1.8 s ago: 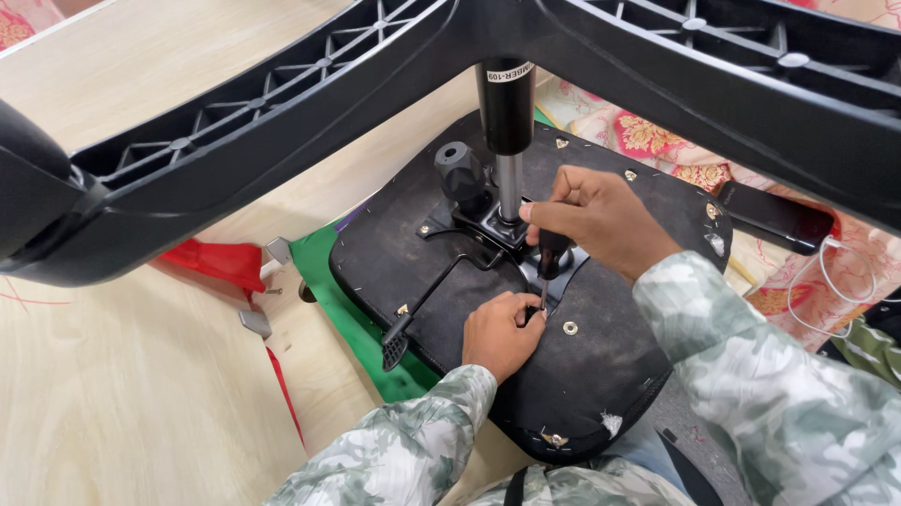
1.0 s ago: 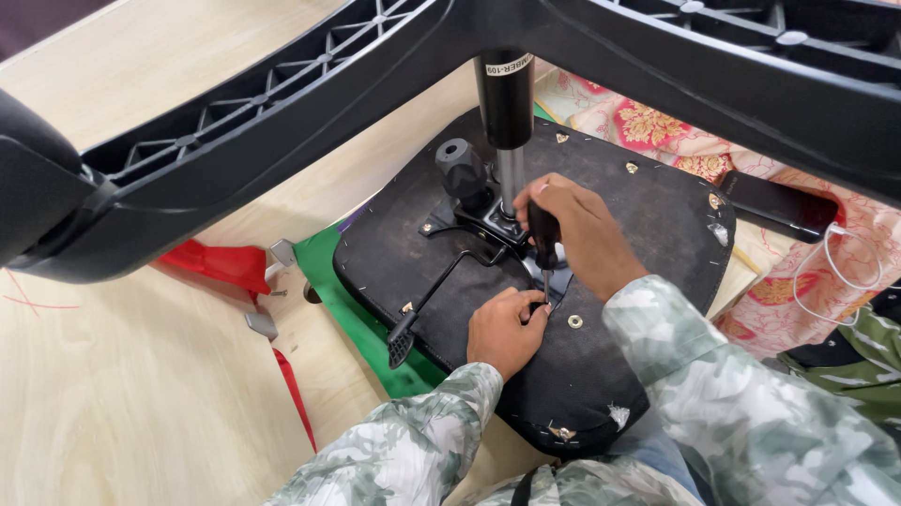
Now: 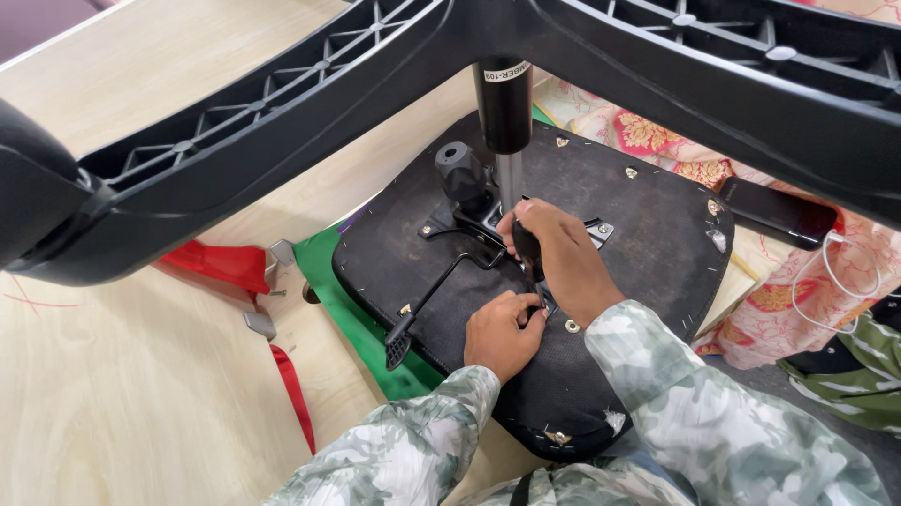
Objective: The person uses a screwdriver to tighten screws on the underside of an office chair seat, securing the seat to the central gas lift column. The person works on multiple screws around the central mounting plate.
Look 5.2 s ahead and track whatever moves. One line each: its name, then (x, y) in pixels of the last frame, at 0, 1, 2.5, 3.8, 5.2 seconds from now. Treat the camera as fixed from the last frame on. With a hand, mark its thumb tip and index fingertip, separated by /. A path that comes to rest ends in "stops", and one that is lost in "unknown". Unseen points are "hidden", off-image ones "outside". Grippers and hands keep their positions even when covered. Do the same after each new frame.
black-handled screwdriver: (529, 257) (548, 256) (543, 260) (550, 256) (537, 259)
right hand: (528, 206)/(506, 239) (553, 194)/(527, 209) (515, 212)/(542, 223) (540, 194)/(551, 216) (516, 194)/(520, 235)

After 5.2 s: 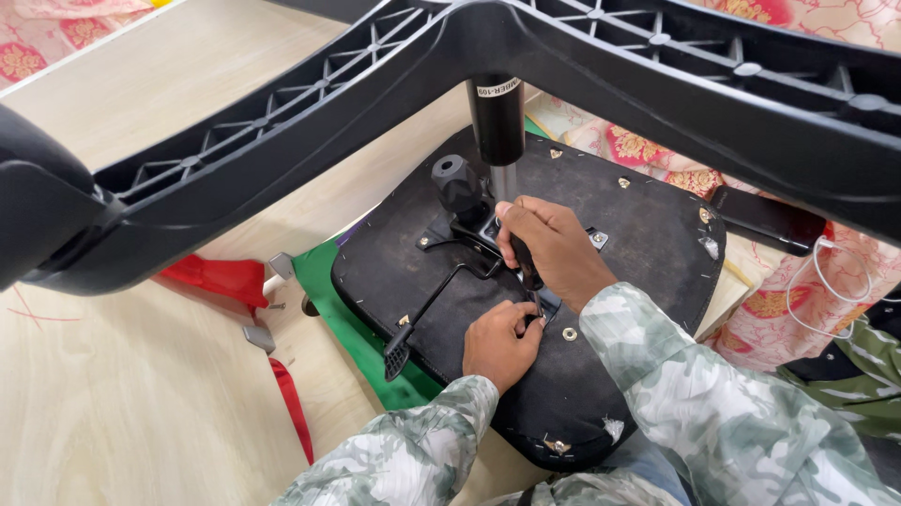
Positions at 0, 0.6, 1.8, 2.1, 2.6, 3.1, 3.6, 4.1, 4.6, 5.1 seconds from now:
right hand: (506, 206)/(511, 246) (535, 212)/(513, 242) (524, 222)/(515, 237) (520, 220)/(516, 241) (527, 209)/(507, 230) (506, 228)/(521, 242) (519, 201)/(526, 243) (512, 226)/(516, 234) (504, 203)/(501, 234) (511, 233)/(519, 243)

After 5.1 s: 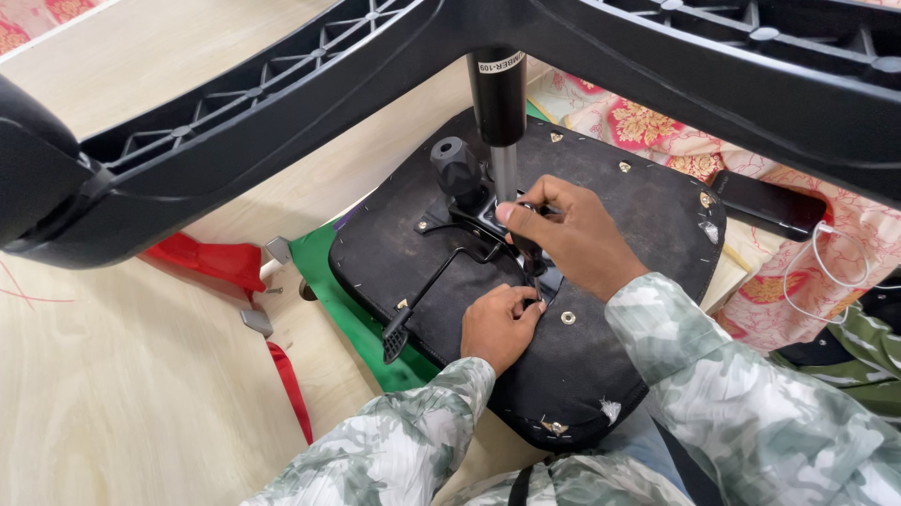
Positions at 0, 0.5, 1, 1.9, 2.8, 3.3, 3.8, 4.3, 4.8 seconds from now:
black-handled screwdriver: (531, 254) (542, 254) (523, 254) (531, 256) (532, 249) (534, 261) (525, 228) (543, 258) (556, 253)
right hand: (511, 214)/(519, 225) (515, 195)/(515, 233) (507, 208)/(494, 233) (494, 189)/(510, 236) (528, 193)/(511, 223) (508, 209)/(522, 215) (487, 201)/(499, 209) (519, 218)/(538, 224) (545, 172)/(544, 225)

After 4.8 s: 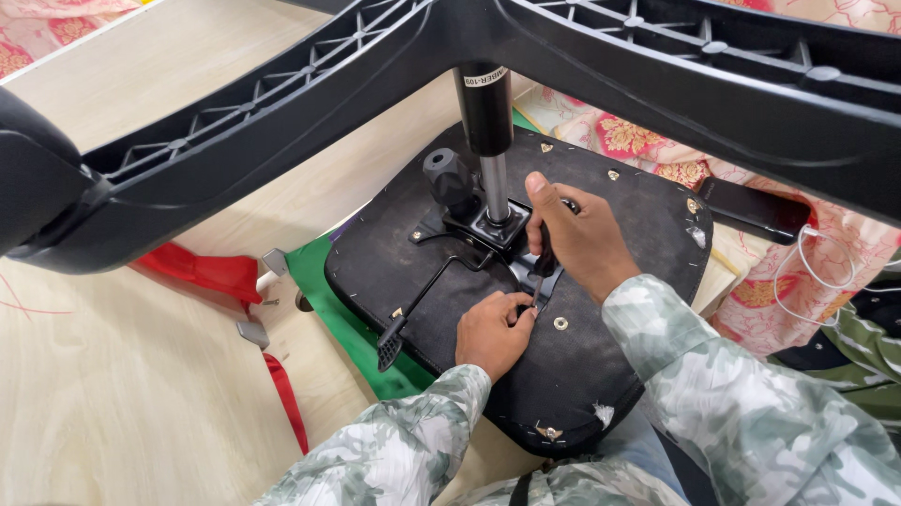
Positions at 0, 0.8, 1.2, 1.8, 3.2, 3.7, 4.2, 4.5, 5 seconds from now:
black-handled screwdriver: (545, 257) (527, 263) (524, 263) (519, 263) (520, 257) (524, 262) (521, 272) stops
right hand: (533, 179)/(533, 231) (499, 222)/(495, 234) (512, 183)/(510, 227) (493, 215)/(507, 229) (485, 223)/(488, 247) (516, 212)/(509, 239) (504, 214)/(493, 243) (508, 200)/(506, 231) (482, 235)/(505, 250)

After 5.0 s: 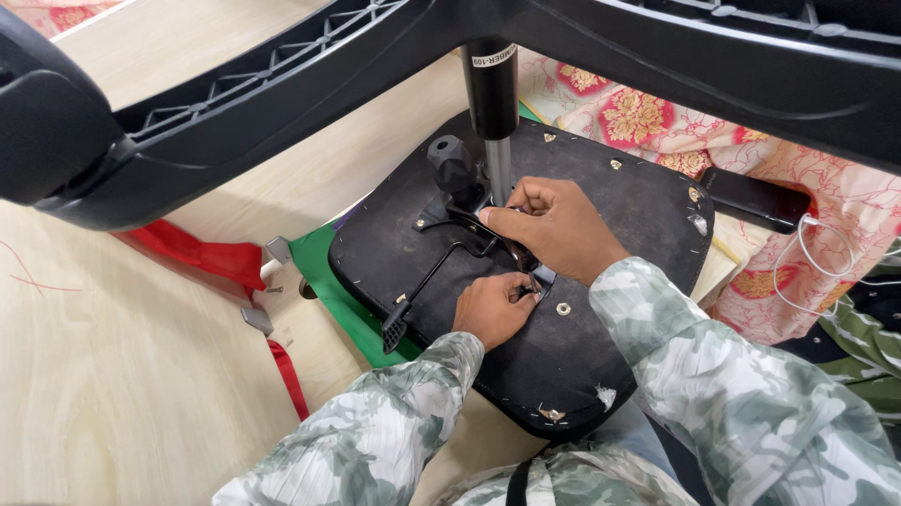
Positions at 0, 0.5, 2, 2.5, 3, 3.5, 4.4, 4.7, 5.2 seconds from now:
black-handled screwdriver: (524, 254) (541, 248) (610, 160) (594, 160) (602, 156) (599, 160) (601, 155) (591, 156) (595, 161)
left hand: (537, 299)/(536, 292) (537, 298)/(531, 290) (604, 280)/(590, 232) (606, 278)/(593, 231) (601, 282)/(595, 232) (598, 287)/(595, 234) (601, 290)/(597, 236) (602, 290)/(596, 238) (596, 297)/(594, 241)
right hand: (491, 218)/(513, 233) (519, 178)/(526, 221) (623, 93)/(609, 107) (584, 101)/(574, 115) (603, 97)/(597, 110) (602, 104)/(590, 118) (594, 72)/(582, 88) (600, 71)/(584, 115) (590, 102)/(590, 114)

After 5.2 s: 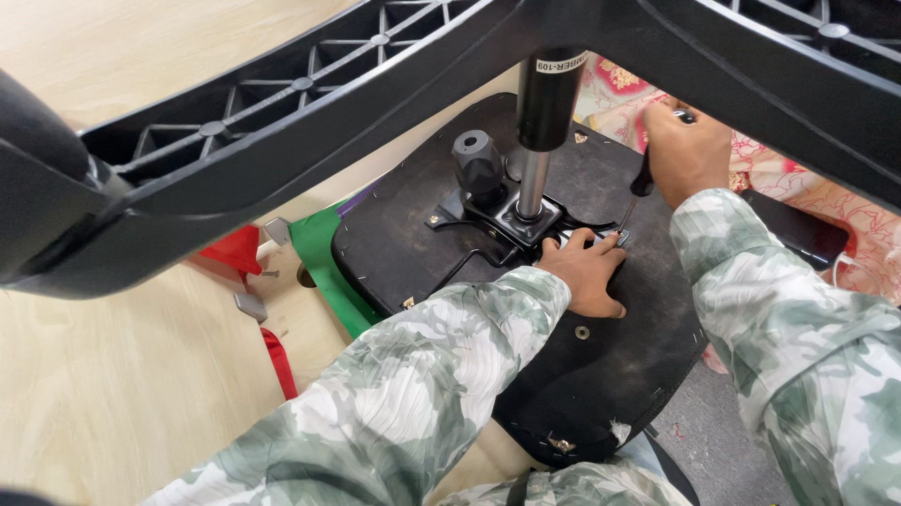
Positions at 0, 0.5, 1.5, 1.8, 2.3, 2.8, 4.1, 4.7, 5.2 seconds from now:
black-handled screwdriver: (645, 176) (632, 165) (661, 153) (637, 166) (642, 172) (641, 167) (669, 173) (630, 166) (655, 172)
right hand: (651, 109)/(647, 122) (663, 74)/(640, 93) (668, 72)/(669, 86) (652, 88)/(639, 113) (643, 82)/(635, 109) (658, 89)/(641, 118) (705, 89)/(691, 100) (635, 97)/(630, 118) (665, 75)/(654, 100)

